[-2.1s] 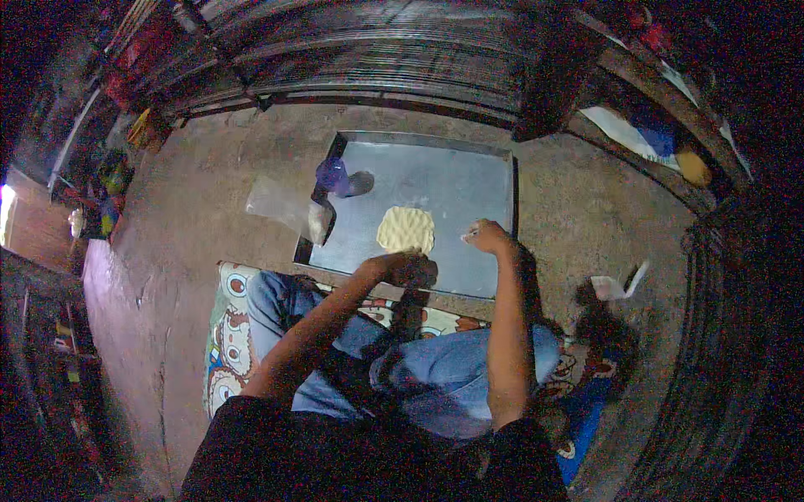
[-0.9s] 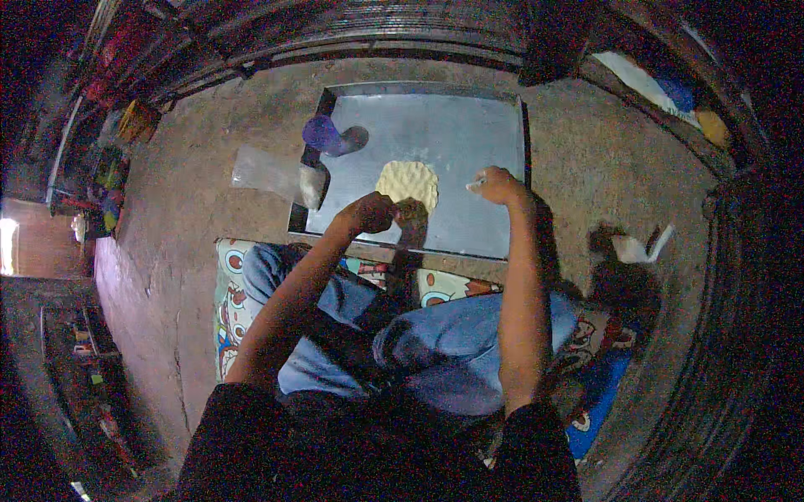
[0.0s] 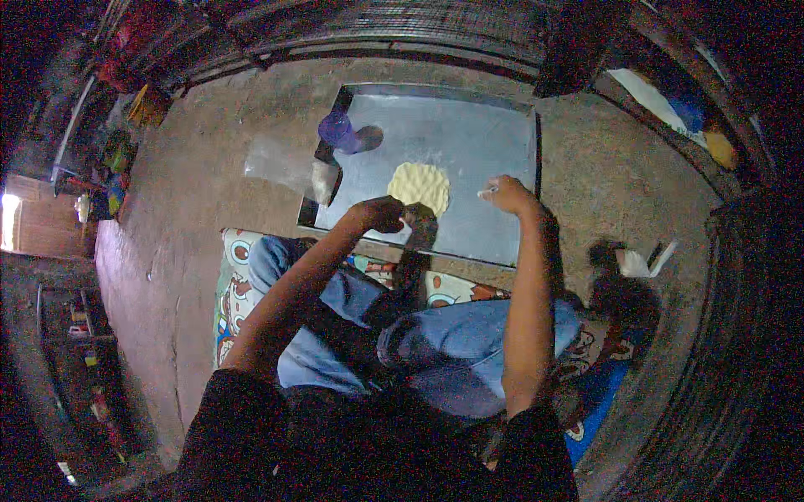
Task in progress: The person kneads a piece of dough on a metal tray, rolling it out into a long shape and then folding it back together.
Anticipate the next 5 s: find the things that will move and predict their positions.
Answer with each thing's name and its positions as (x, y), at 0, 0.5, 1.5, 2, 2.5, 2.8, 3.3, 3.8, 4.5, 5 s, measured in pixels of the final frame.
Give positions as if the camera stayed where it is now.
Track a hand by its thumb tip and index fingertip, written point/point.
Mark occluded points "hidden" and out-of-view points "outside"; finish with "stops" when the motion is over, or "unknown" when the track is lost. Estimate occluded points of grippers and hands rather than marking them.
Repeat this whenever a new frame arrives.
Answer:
left hand: (396, 233)/(400, 216) (397, 223)/(398, 216) (395, 202)/(392, 196) (402, 187)/(404, 182) (391, 180)/(393, 176) (395, 183)/(401, 174) (419, 183)/(425, 176) (426, 192)/(439, 185) (361, 207)/(358, 203) (376, 209)/(374, 208)
right hand: (478, 198)/(487, 187) (479, 196)/(491, 187) (477, 198)/(488, 191) (473, 194)/(484, 184) (472, 189)/(482, 184) (473, 191)/(481, 188) (467, 187)/(478, 182) (467, 190)/(479, 186) (476, 187)/(479, 182) (423, 223)/(415, 197)

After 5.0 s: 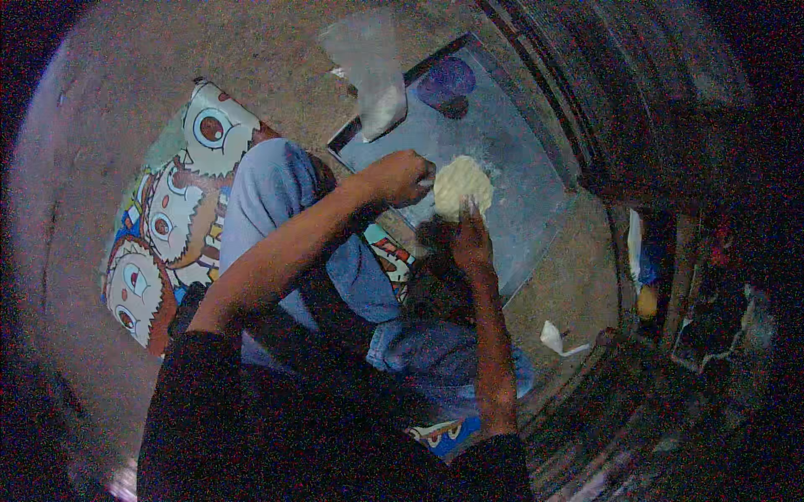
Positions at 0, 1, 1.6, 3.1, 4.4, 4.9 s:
left hand: (426, 190)/(419, 184) (421, 202)/(427, 193) (434, 208)/(437, 196) stops
right hand: (448, 226)/(456, 199) (462, 216)/(460, 209) (468, 197)/(467, 204) (470, 218)/(469, 211) (462, 218)/(464, 219) (463, 207)/(458, 197)

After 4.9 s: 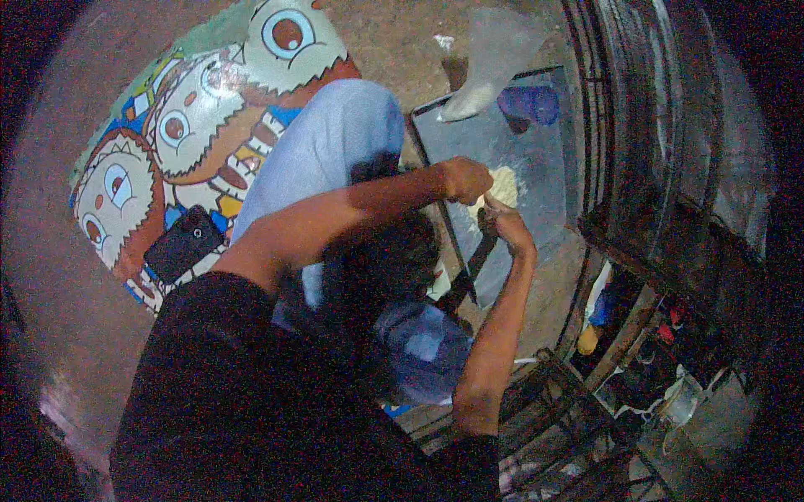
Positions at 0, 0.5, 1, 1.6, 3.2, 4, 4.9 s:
left hand: (467, 196)/(466, 187) (464, 192)/(468, 186) (465, 196)/(465, 190) (466, 195)/(465, 191) (456, 192)/(454, 188) (462, 189)/(453, 185) (442, 185)/(459, 170)
right hand: (484, 206)/(481, 194) (491, 199)/(486, 194) (491, 206)/(492, 197) (495, 202)/(499, 194) (451, 218)/(456, 216) (455, 217)/(476, 202) (455, 195)/(460, 192)

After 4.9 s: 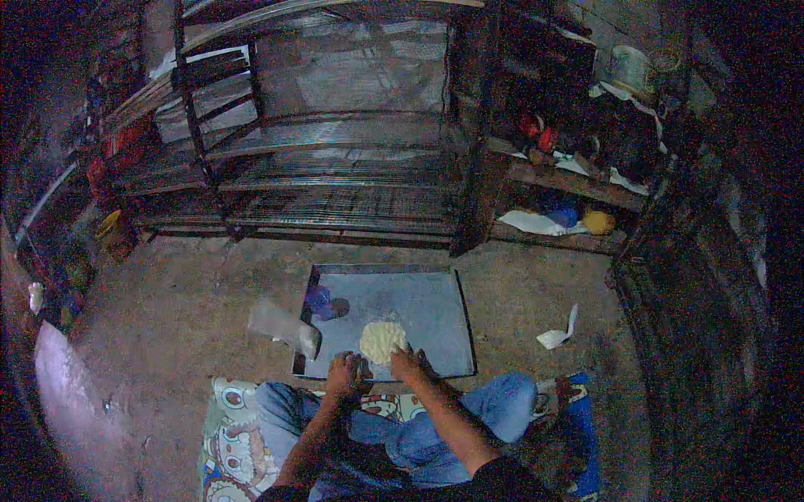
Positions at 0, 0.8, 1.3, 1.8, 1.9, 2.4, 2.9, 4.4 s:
right hand: (394, 363)/(396, 357) (394, 366)/(398, 357) (379, 347)/(387, 329) (382, 340)/(389, 326) (384, 341)/(390, 328) (390, 343)/(391, 336) (385, 347)/(388, 333) (397, 336)/(395, 327)

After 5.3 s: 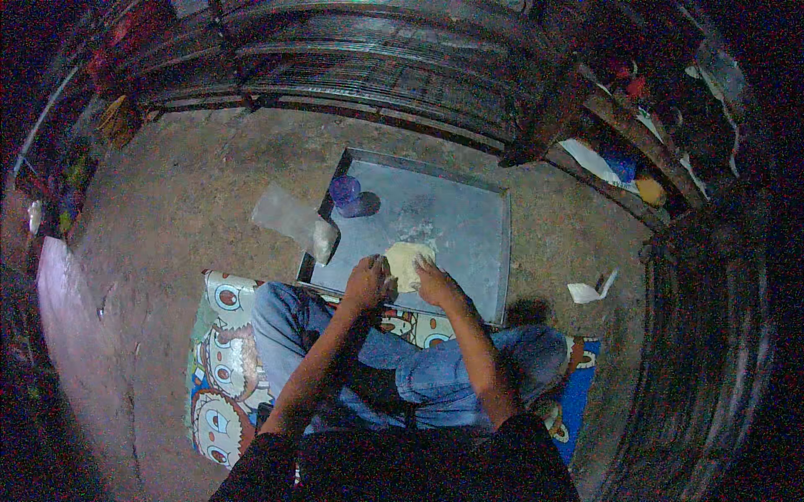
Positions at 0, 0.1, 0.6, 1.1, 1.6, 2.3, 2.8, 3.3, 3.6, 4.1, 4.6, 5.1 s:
pale yellow dough: (408, 265) (406, 262) (407, 261) (403, 253) (398, 252) (404, 260) (402, 259) (406, 241) (411, 241) (407, 255) (400, 266) (404, 259)
left hand: (390, 280)/(383, 260) (386, 273)/(381, 254) (389, 260)/(382, 247) (392, 238)/(389, 232) (399, 247)/(393, 222) (389, 278)/(390, 265) (393, 268)/(392, 251) (399, 245)/(386, 216) (417, 252)/(413, 237) (411, 251)/(409, 251) (403, 232)/(391, 244) (398, 216)/(391, 246)
right hand: (417, 284)/(415, 261) (414, 283)/(411, 258) (415, 281)/(414, 254) (406, 278)/(411, 248) (409, 265)/(410, 236) (411, 265)/(415, 247) (411, 264)/(410, 252) (405, 269)/(400, 246) (403, 262)/(411, 246) (399, 275)/(414, 257) (408, 235)/(412, 249) (428, 227)/(418, 245)

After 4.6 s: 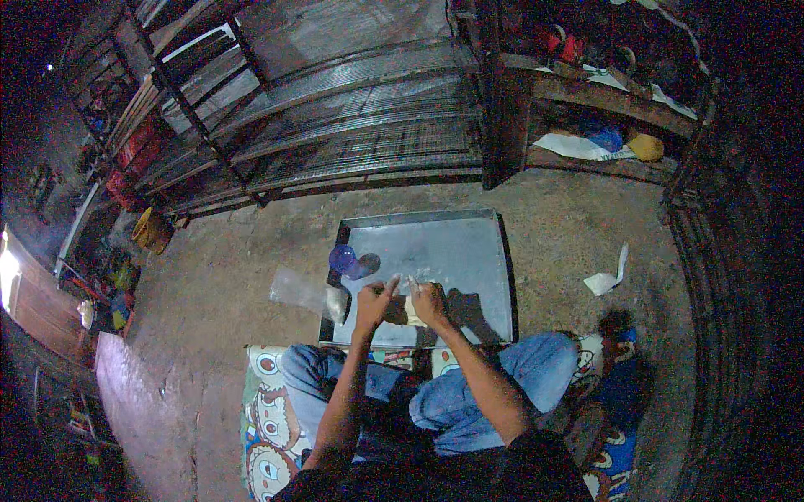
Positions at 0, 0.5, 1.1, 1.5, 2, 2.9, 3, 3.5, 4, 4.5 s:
pale yellow dough: (404, 310) (406, 304) (406, 297) (400, 285) (430, 291) (398, 290) (395, 291) (398, 298) (391, 302) (378, 308)
left hand: (394, 280)/(390, 293) (384, 268)/(389, 295) (382, 273)/(378, 274) (382, 261)/(388, 271) (427, 311)/(428, 306) (384, 303)/(381, 292) (380, 300)/(379, 291) (389, 303)/(387, 291) (388, 312)/(385, 297) (385, 301)/(382, 299)
right hand: (406, 282)/(416, 293) (423, 270)/(422, 288) (419, 275)/(431, 275) (397, 294)/(400, 273) (441, 265)/(433, 272) (413, 298)/(414, 278) (408, 303)/(410, 284) (395, 326)/(410, 280) (395, 324)/(399, 275) (387, 342)/(398, 304)

